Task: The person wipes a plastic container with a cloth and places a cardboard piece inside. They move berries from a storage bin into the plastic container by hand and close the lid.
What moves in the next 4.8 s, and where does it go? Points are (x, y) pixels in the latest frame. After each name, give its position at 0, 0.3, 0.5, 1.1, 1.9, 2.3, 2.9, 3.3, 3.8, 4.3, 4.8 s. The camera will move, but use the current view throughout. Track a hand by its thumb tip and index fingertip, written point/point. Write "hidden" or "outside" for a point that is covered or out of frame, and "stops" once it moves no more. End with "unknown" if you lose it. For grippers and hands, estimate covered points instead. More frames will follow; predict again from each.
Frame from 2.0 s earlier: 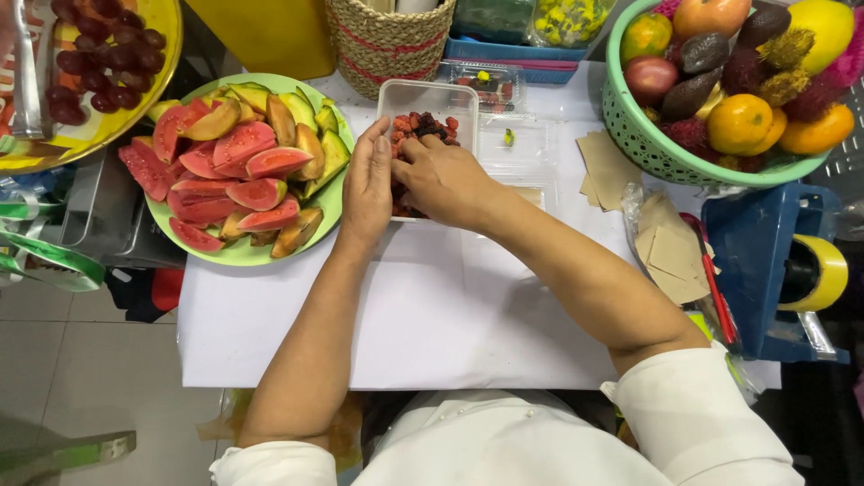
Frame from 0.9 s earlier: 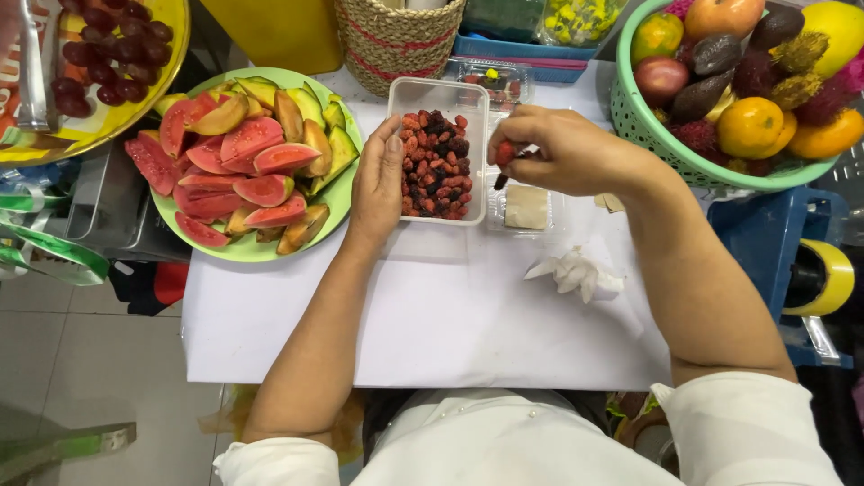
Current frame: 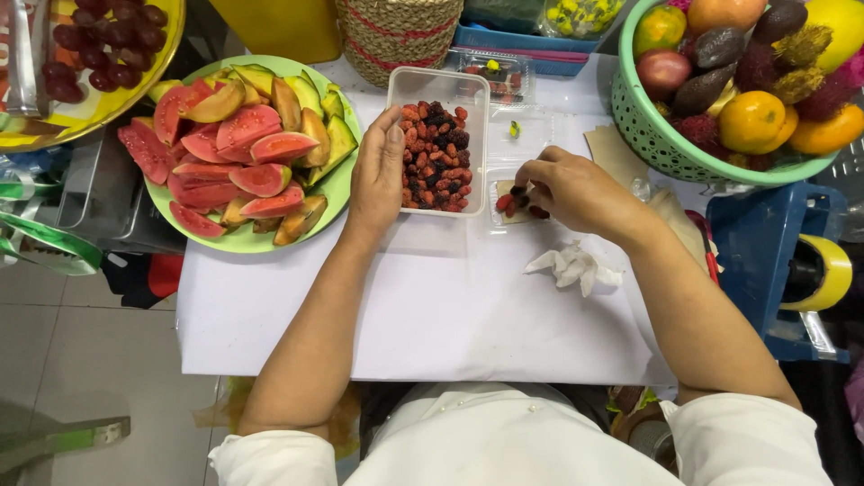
handful of red and black berries: hidden hidden hidden hidden hidden hidden hidden hidden (518, 165) (521, 185) (532, 187)
right hand: (535, 195)/(521, 186) (541, 193)/(524, 180) (540, 164)/(536, 157) (472, 134)/(463, 136) (416, 175)/(408, 141) (410, 171)/(410, 146) (414, 170)/(405, 147) (413, 164)/(399, 147) (519, 179)/(513, 166) (526, 190)/(518, 173) (545, 191)/(533, 173)

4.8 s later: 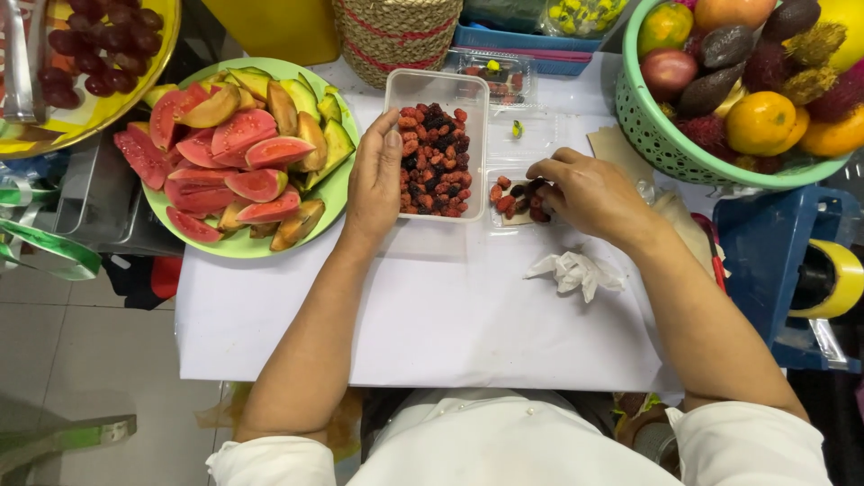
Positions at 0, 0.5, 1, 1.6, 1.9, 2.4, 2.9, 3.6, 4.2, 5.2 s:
handful of red and black berries: hidden hidden hidden hidden hidden hidden hidden hidden (471, 157) (509, 198)
right hand: (546, 195)/(534, 176) (559, 188)/(550, 189) (571, 193)/(561, 197) (471, 187)/(461, 172) (469, 194)/(451, 173) (465, 178)/(443, 172) (460, 184)/(439, 173) (465, 195)/(439, 178) (476, 166)/(461, 157) (508, 223)/(503, 202)

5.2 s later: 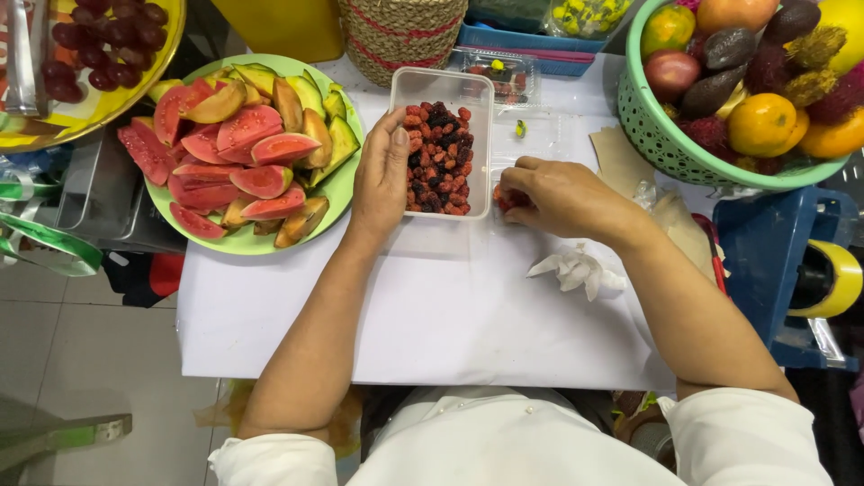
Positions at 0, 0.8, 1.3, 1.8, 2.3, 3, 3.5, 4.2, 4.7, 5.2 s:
handful of red and black berries: (512, 197) (558, 169) (527, 200) (541, 196) hidden hidden hidden hidden hidden hidden
right hand: (511, 221)/(506, 201) (548, 182)/(549, 170) (519, 221)/(518, 203) (541, 212)/(535, 198) (564, 210)/(553, 212) (571, 197)/(568, 189) (559, 203)/(549, 200) (563, 192)/(561, 186) (556, 194)/(556, 185) (553, 198)/(552, 191)

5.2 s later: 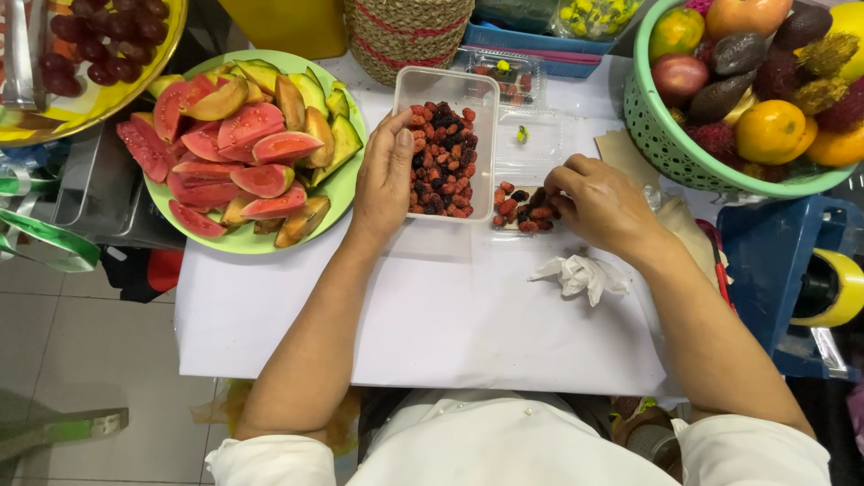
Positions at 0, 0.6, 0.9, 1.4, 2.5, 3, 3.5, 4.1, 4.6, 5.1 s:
right hand: (557, 201)/(556, 194) (538, 225)/(539, 213) (535, 176)/(535, 164) (478, 143)/(486, 148) (470, 146)/(479, 134) (533, 207)/(539, 200) (527, 219)/(530, 208) (536, 214)/(535, 199) (557, 218)/(550, 212) (566, 213)/(555, 205)

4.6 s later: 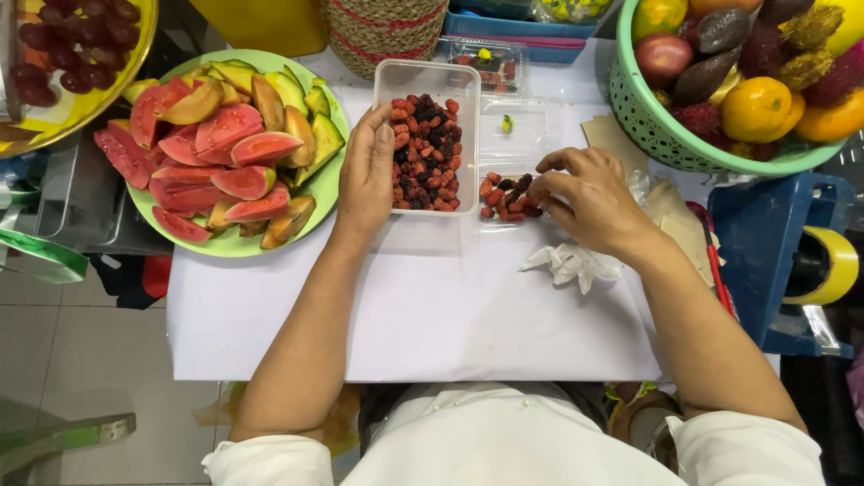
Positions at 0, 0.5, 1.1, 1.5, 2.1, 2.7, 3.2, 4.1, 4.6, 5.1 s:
crumpled white wiping cloth: (571, 265) (571, 265) (571, 265) (571, 265) (559, 252) (552, 228) (526, 238) (527, 248) (532, 244) (536, 249)
left hand: (381, 126)/(388, 102) (381, 126)/(390, 102) (387, 128)/(378, 99) (379, 127)/(364, 98) (384, 127)/(368, 93) (517, 253)/(525, 214) (518, 237)/(530, 207) (517, 255)/(534, 223) (516, 251)/(515, 235) (516, 266)/(529, 239)
right hand: (545, 206)/(538, 201) (554, 201)/(543, 194) (537, 199)/(536, 192) (579, 243)/(584, 221) (565, 252)/(557, 240) (566, 223)/(560, 215) (533, 231)/(538, 221) (542, 242)/(533, 233) (539, 252)/(539, 240) (526, 262)/(526, 242)

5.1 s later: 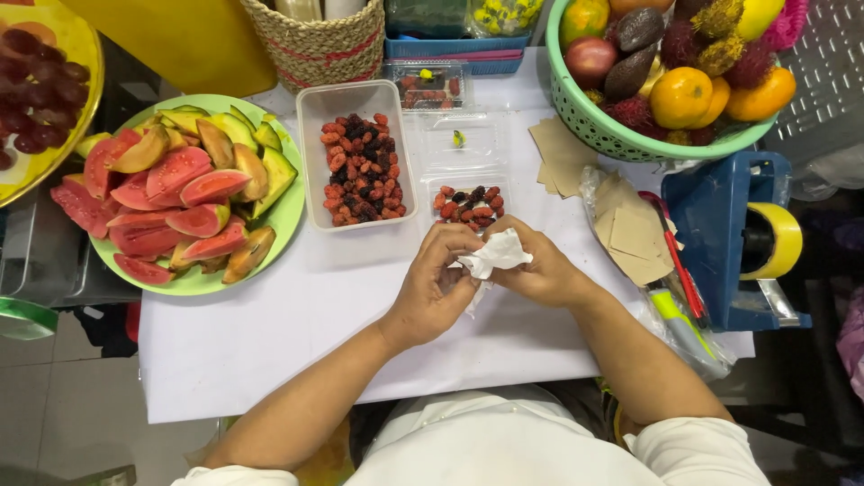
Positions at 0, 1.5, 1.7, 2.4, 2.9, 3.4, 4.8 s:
crumpled white wiping cloth: (494, 257) (544, 195) (551, 187) (552, 182) (550, 181) (548, 182) (490, 288)
left hand: (472, 275)/(480, 248) (422, 209)/(428, 206) (416, 204)/(421, 204) (359, 257)/(365, 252) (247, 281)/(256, 271) (244, 281)/(248, 260) (464, 213)/(444, 174)
right hand: (486, 271)/(484, 251) (529, 216)/(538, 194) (536, 202)/(547, 183) (536, 198)/(552, 172) (536, 193)/(550, 175) (534, 192)/(546, 176) (508, 283)/(487, 282)

